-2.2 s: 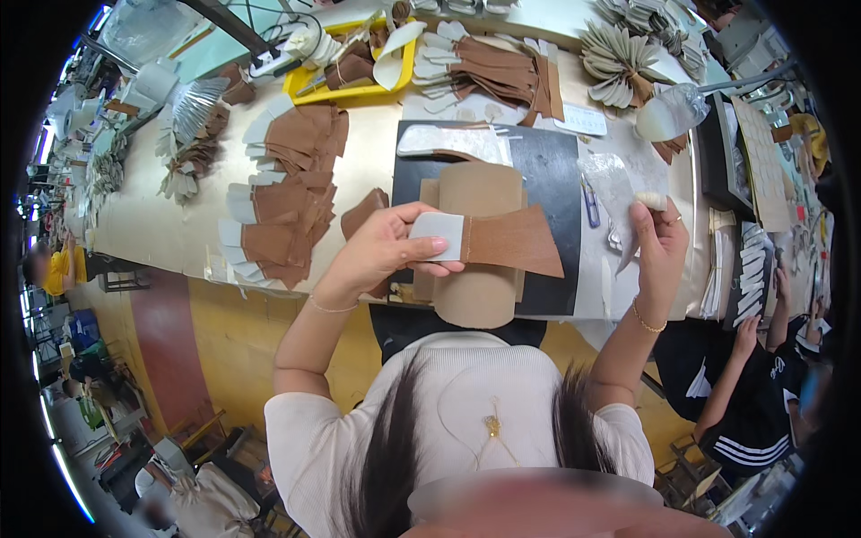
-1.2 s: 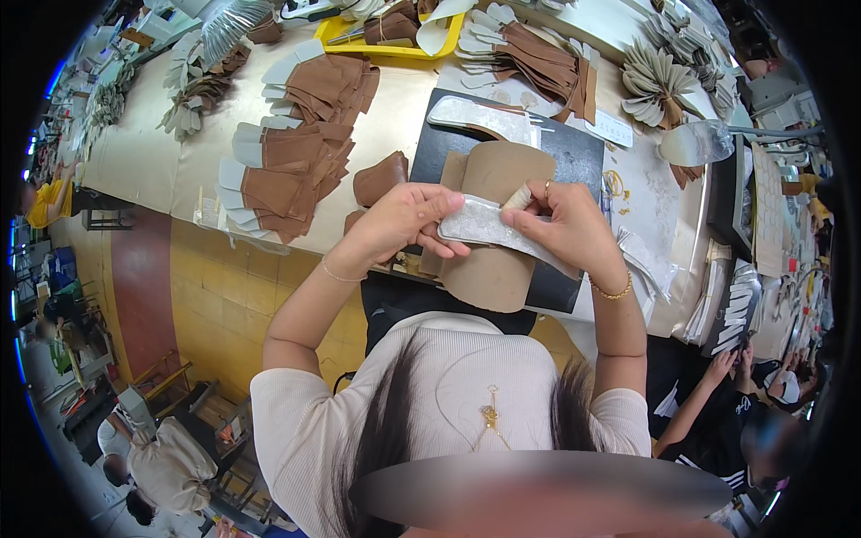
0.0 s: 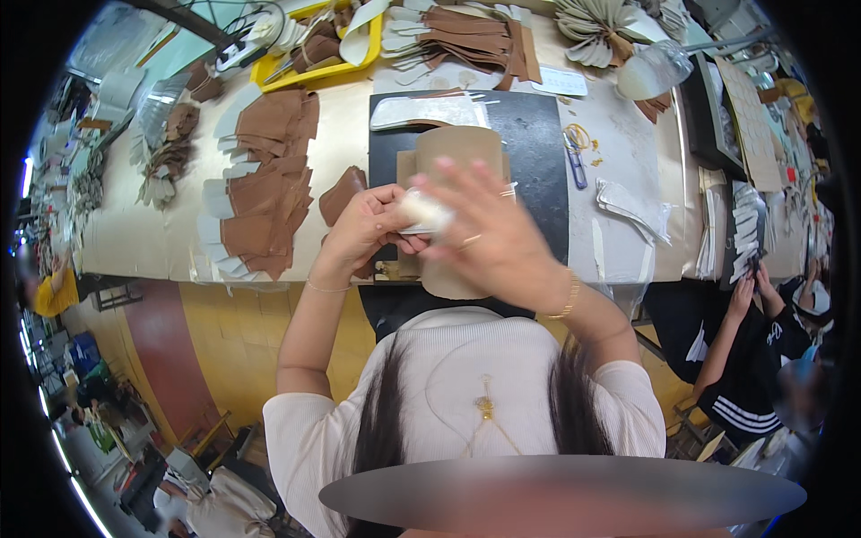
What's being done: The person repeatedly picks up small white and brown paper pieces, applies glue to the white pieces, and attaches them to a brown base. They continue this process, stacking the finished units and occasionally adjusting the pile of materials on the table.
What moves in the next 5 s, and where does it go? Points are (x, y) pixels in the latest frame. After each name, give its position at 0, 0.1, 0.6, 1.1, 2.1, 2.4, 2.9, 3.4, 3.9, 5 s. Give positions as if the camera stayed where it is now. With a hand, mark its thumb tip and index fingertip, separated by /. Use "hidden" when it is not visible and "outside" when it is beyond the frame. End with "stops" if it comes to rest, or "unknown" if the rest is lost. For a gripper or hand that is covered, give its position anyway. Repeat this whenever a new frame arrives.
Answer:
brown piece with grey tab: (487, 191) (489, 186) (461, 226) (409, 123) hidden hidden hidden hidden hidden hidden
white curved strip: (437, 215) (497, 203) (457, 201) (427, 107) stops
brown piece with grey tab: hidden hidden hidden hidden (270, 112) (275, 111) (370, 173) (430, 230) (443, 250) (459, 245)
white curved strip: hidden hidden (635, 206) (622, 200) (633, 213) (629, 203) (605, 169) (494, 224) (456, 227) (456, 222)
left hand: (411, 211)/(415, 208) (414, 206)/(420, 199) (414, 194)/(417, 193) (360, 101)/(354, 99) (242, 119)/(221, 116) (253, 119)/(239, 117) (332, 174)/(349, 156) (390, 190)/(419, 218) (390, 194)/(420, 223) (409, 224)/(411, 225)
right hand: (437, 249)/(427, 203) (413, 263)/(397, 217) (537, 241)/(537, 176) (641, 215)/(645, 199) (638, 224)/(644, 208) (626, 213)/(630, 215) (609, 174)/(607, 166) (499, 215)/(502, 206) (453, 216)/(475, 207) (496, 217)/(509, 164)

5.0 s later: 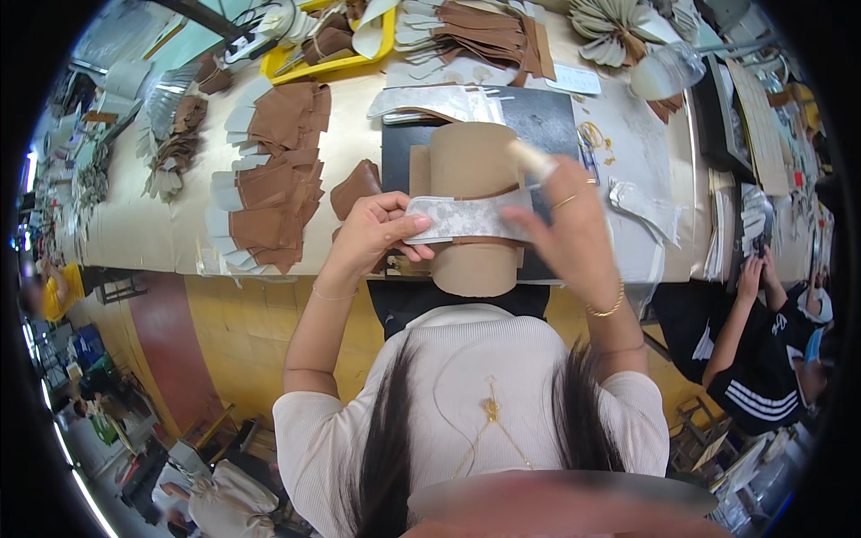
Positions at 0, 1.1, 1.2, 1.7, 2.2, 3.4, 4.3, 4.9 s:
brown piece with grey tab: (474, 241) (450, 115) (429, 110) hidden hidden hidden hidden hidden
white curved strip: (471, 218) (455, 93) (436, 95) (442, 100) (453, 101) (445, 102) stops
brown piece with grey tab: hidden hidden hidden hidden hidden (287, 99) (475, 214) (466, 237)
white curved strip: (644, 211) (630, 200) (632, 200) (635, 201) (633, 200) (632, 202) (536, 204) (477, 212)
left hand: (423, 219)/(425, 220) (383, 86)/(387, 75) (393, 86)/(390, 78) (406, 108)/(384, 68) (414, 126)/(418, 82) (268, 83)/(247, 77) (425, 196)/(441, 195) (420, 188)/(445, 209)
right hand: (512, 214)/(527, 161) (655, 208)/(659, 198) (652, 212)/(658, 202) (646, 216)/(653, 201) (644, 217)/(650, 201) (647, 217)/(656, 207) (548, 190)/(550, 191) (471, 198)/(484, 188)

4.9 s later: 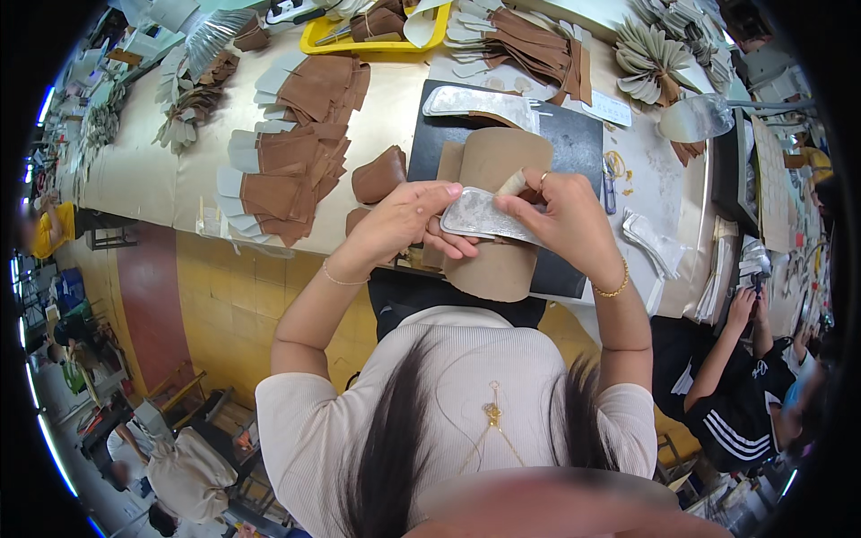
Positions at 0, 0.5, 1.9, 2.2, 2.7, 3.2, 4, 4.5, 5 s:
brown piece with grey tab: (490, 239) (494, 243) (492, 241) (509, 115) hidden hidden hidden hidden hidden
white curved strip: (498, 218) (502, 222) (490, 218) (510, 91) (483, 106) stops
brown piece with grey tab: hidden hidden hidden hidden hidden (312, 87) (316, 96) (510, 228) (477, 248)
white curved strip: hidden hidden (665, 241) (644, 232) (641, 232) (641, 235) (619, 241) (645, 204) (486, 227)
left hand: (455, 183)/(471, 209) (464, 210)/(463, 215) (447, 196)/(454, 200) (451, 72)/(458, 85) (329, 56)/(316, 63) (280, 80)/(263, 73) (298, 82)/(285, 78) (455, 197)/(463, 206) (429, 172)/(457, 212)
right hand: (502, 202)/(515, 195) (517, 222)/(533, 188) (560, 243)/(575, 203) (655, 238)/(659, 229) (654, 246)/(662, 234) (651, 251)/(657, 245) (646, 228)/(643, 213) (655, 205)/(660, 193) (486, 215)/(508, 212)

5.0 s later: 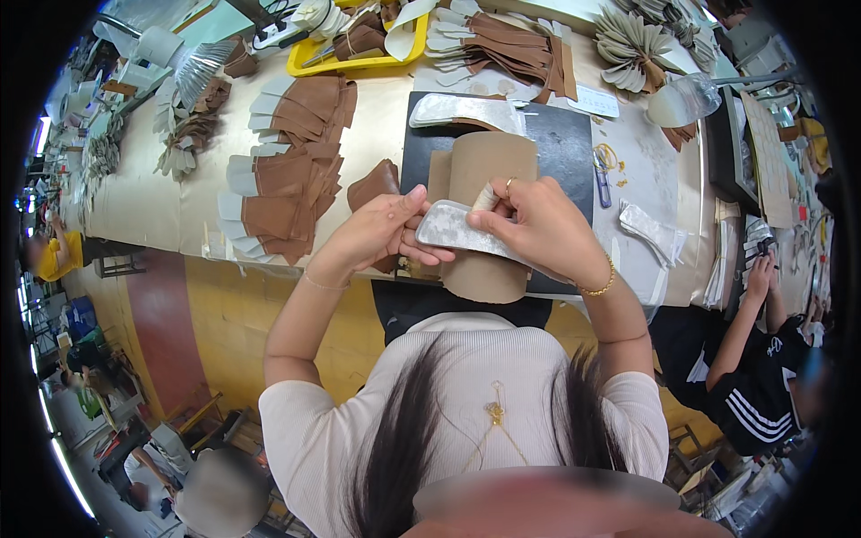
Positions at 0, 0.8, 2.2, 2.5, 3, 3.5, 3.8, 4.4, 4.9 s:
brown piece with grey tab: (471, 253) (500, 215) (482, 205) (482, 100) hidden hidden hidden hidden hidden
white curved strip: (478, 231) (494, 235) (482, 180) (486, 82) (468, 111) stops
brown piece with grey tab: hidden hidden hidden hidden hidden (309, 103) (302, 84) (486, 233) (481, 243)
white curved strip: hidden hidden (655, 232) (637, 221) (638, 224) (639, 224) (660, 234) (536, 218) (488, 224)
left hand: (416, 182)/(449, 219) (443, 223)/(448, 227) (419, 174)/(439, 170) (425, 78)/(428, 80) (324, 81)/(312, 81) (289, 80)/(274, 81) (283, 74)/(280, 78) (443, 198)/(453, 217) (430, 184)/(452, 214)
right hand: (475, 219)/(498, 215) (532, 237)/(538, 192) (606, 222)/(605, 192) (650, 231)/(653, 217) (651, 233)/(658, 227) (653, 237)/(660, 234) (668, 230)/(664, 227) (559, 217)/(555, 202) (495, 210)/(501, 201)

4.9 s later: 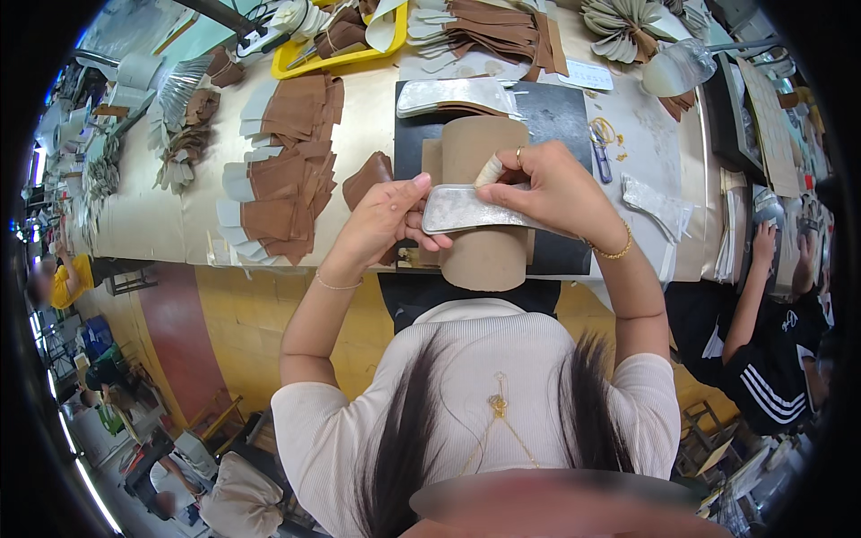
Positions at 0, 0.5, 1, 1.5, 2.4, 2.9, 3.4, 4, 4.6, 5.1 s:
brown piece with grey tab: (478, 229) (478, 229) (484, 228) (514, 180) (448, 105) hidden hidden hidden hidden hidden
white curved strip: (484, 208) (484, 209) (482, 206) (521, 201) (450, 89) stops
brown piece with grey tab: hidden hidden hidden hidden hidden (297, 110) (293, 109) (443, 184) (475, 241) (477, 239)
white curved strip: hidden hidden hidden (666, 201) (648, 199) (644, 198) (646, 200) (702, 201) (493, 218) (480, 216)
left hand: (420, 173)/(446, 201) (441, 201)/(443, 203) (429, 197)/(431, 204) (430, 188)/(434, 191) (389, 74)/(384, 77) (258, 98)/(243, 100) (268, 104)/(252, 107) (364, 176)/(372, 160) (423, 169)/(450, 206) (439, 195)/(453, 217)
right hand: (487, 194)/(493, 184) (488, 198)/(492, 182) (516, 203)/(517, 140) (431, 277)/(418, 212) (662, 208)/(665, 186) (658, 216)/(663, 204) (666, 210)/(670, 205) (706, 198)/(706, 186) (498, 202)/(507, 199) (487, 198)/(506, 196)

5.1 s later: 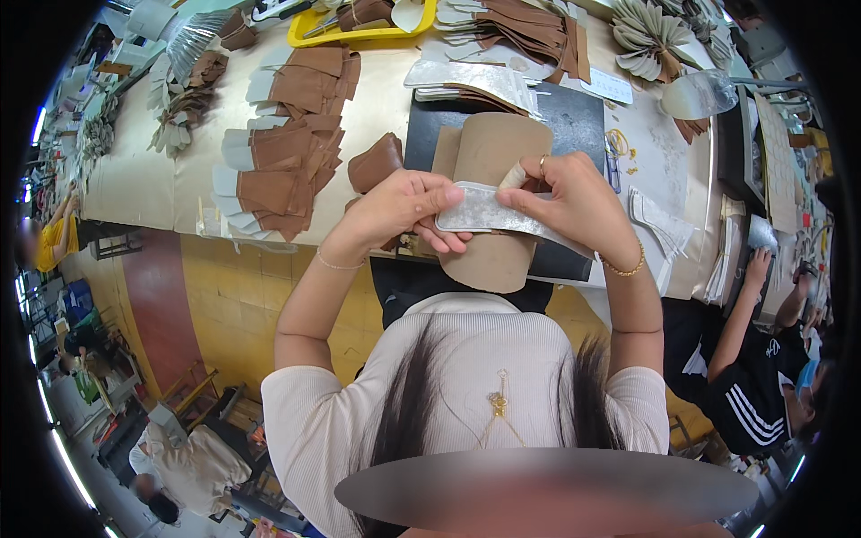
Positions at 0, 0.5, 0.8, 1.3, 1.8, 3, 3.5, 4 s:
brown piece with grey tab: (484, 234) (502, 234) (493, 233) (531, 189) (487, 226) hidden hidden hidden
white curved strip: (500, 213) (513, 210) (503, 210) (545, 205) (502, 200) (496, 85) (475, 83) (475, 83)
white curved strip: hidden hidden hidden (670, 221) (670, 221) (648, 213) stops
left hand: (456, 185)/(465, 209) (453, 199)/(456, 207) (451, 198)/(455, 208) (444, 193)/(451, 194) (457, 182)/(457, 186) (448, 103)/(457, 61) (424, 96)/(410, 46) (245, 177)/(212, 176)
right hand: (506, 195)/(523, 194) (556, 213)/(553, 161) (539, 205)/(543, 155) (449, 285)/(438, 219) (601, 212)/(579, 176) (664, 228)/(671, 208) (670, 228)/(677, 219) (658, 212)/(661, 206)

